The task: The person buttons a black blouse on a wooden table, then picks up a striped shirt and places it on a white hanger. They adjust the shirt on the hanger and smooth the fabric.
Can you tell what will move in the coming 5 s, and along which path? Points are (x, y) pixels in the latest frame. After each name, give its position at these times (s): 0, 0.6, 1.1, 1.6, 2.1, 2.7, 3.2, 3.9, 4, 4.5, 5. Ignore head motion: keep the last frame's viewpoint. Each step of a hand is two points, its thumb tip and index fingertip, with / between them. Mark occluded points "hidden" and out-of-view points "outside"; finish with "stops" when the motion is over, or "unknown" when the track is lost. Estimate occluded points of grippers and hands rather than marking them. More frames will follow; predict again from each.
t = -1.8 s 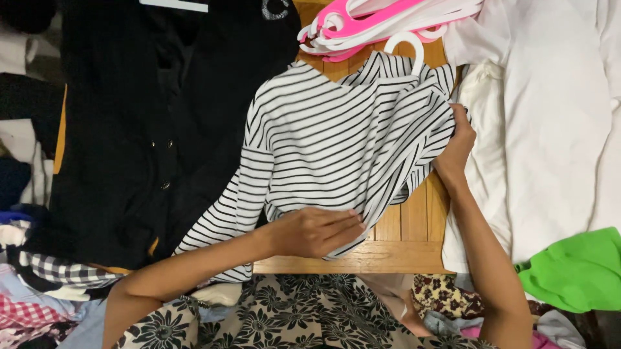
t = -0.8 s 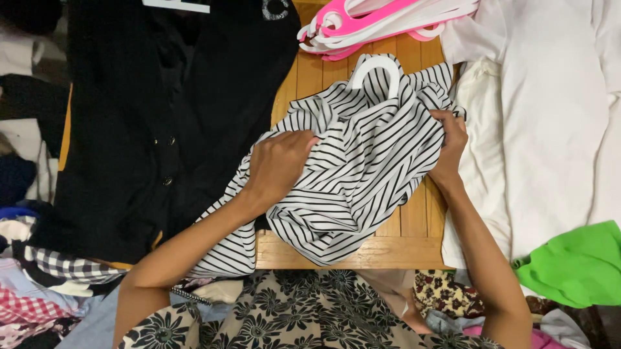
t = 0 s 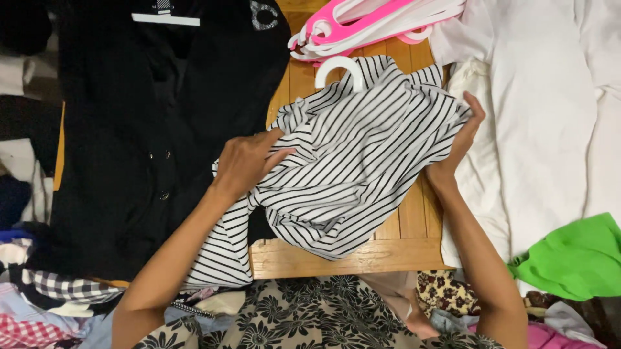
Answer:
black-and-white striped shirt: (340, 163) (346, 156) (351, 149) (335, 157) (340, 165) (341, 164) (342, 168) (341, 167) (342, 168) (344, 174) (341, 161)
white plastic hanger: (356, 100) (330, 96) (305, 86) (319, 89) (347, 124) (344, 121) (341, 122) (338, 117) (344, 127) (355, 144) (324, 102)
left hand: (290, 150)/(280, 139) (268, 135)/(261, 128) (252, 120)/(244, 120) (259, 125)/(247, 116) (265, 136)/(261, 132) (264, 134)/(261, 129) (258, 133)/(256, 121) (260, 135)/(252, 132) (259, 138)/(252, 139) (261, 133)/(257, 144) (251, 129)/(242, 127)
right hand: (442, 111)/(469, 95) (481, 116)/(496, 109) (468, 116)/(479, 105) (483, 117)/(511, 82) (438, 118)/(443, 97) (436, 116)/(443, 105) (453, 131)/(453, 129) (453, 137)/(456, 128) (473, 130)/(481, 115) (497, 120)/(480, 125) (469, 125)/(458, 122)

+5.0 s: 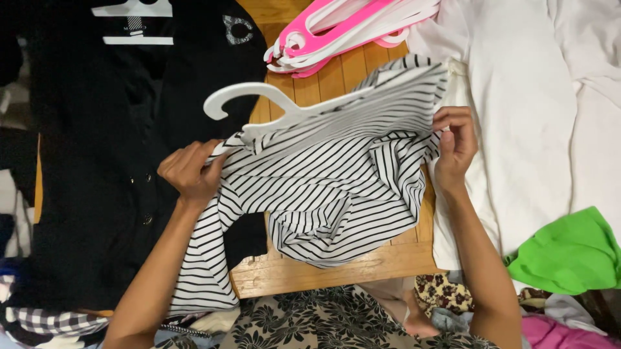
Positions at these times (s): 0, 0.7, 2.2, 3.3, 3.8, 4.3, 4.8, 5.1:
black-and-white striped shirt: (322, 174) (308, 189) (325, 180) (319, 187) (319, 187) (318, 178) (316, 187) (315, 187)
white plastic hanger: (301, 116) (340, 159) (308, 131) (326, 148) (324, 152) (308, 132) (326, 154) (329, 148)
left hand: (229, 148)/(221, 146) (247, 164)/(249, 170) (228, 149)/(218, 144) (229, 157)/(234, 153) (235, 155)/(234, 157) (222, 147)/(218, 149) (245, 168)/(238, 158) (229, 172)/(216, 142)
right hand: (448, 130)/(438, 127) (412, 128)/(418, 139) (466, 127)/(467, 129) (420, 134)/(418, 128) (386, 175)/(390, 158) (453, 136)/(476, 99) (401, 147)/(399, 139) (424, 135)/(418, 133)

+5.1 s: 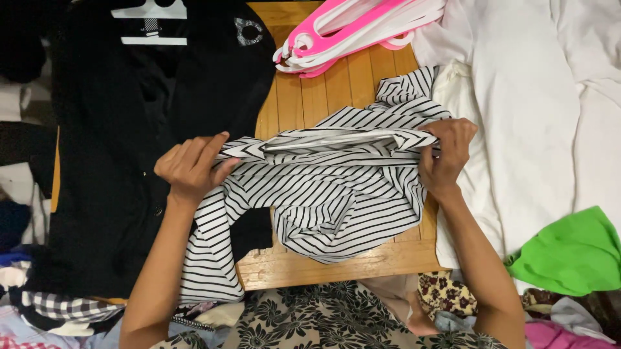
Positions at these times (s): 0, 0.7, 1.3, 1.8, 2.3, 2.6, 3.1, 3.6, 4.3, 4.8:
black-and-white striped shirt: (320, 181) (313, 188) (248, 149) (249, 152) (252, 148) (240, 152) (243, 150) (249, 140) (229, 140) (237, 138)
white plastic hanger: (335, 143) (330, 140) (146, 63) (120, 70) (128, 74) (135, 74) (119, 85) (141, 74) (145, 66) (141, 74)
left hand: (238, 165)/(226, 137) (229, 152)/(227, 158) (98, 154)/(98, 148) (81, 152)/(79, 149) (81, 154)/(77, 146) (81, 151)/(76, 148) (85, 146)/(81, 144) (99, 146)/(95, 144) (100, 147)/(96, 147) (83, 170)/(79, 159)
right hand: (427, 132)/(421, 131) (405, 120)/(405, 115) (358, 133)/(361, 136) (425, 97)/(410, 101) (423, 126)/(421, 106) (410, 141)/(428, 140) (423, 112)/(424, 96) (474, 92)/(468, 78) (296, 217)/(326, 151) (395, 187)/(394, 158)

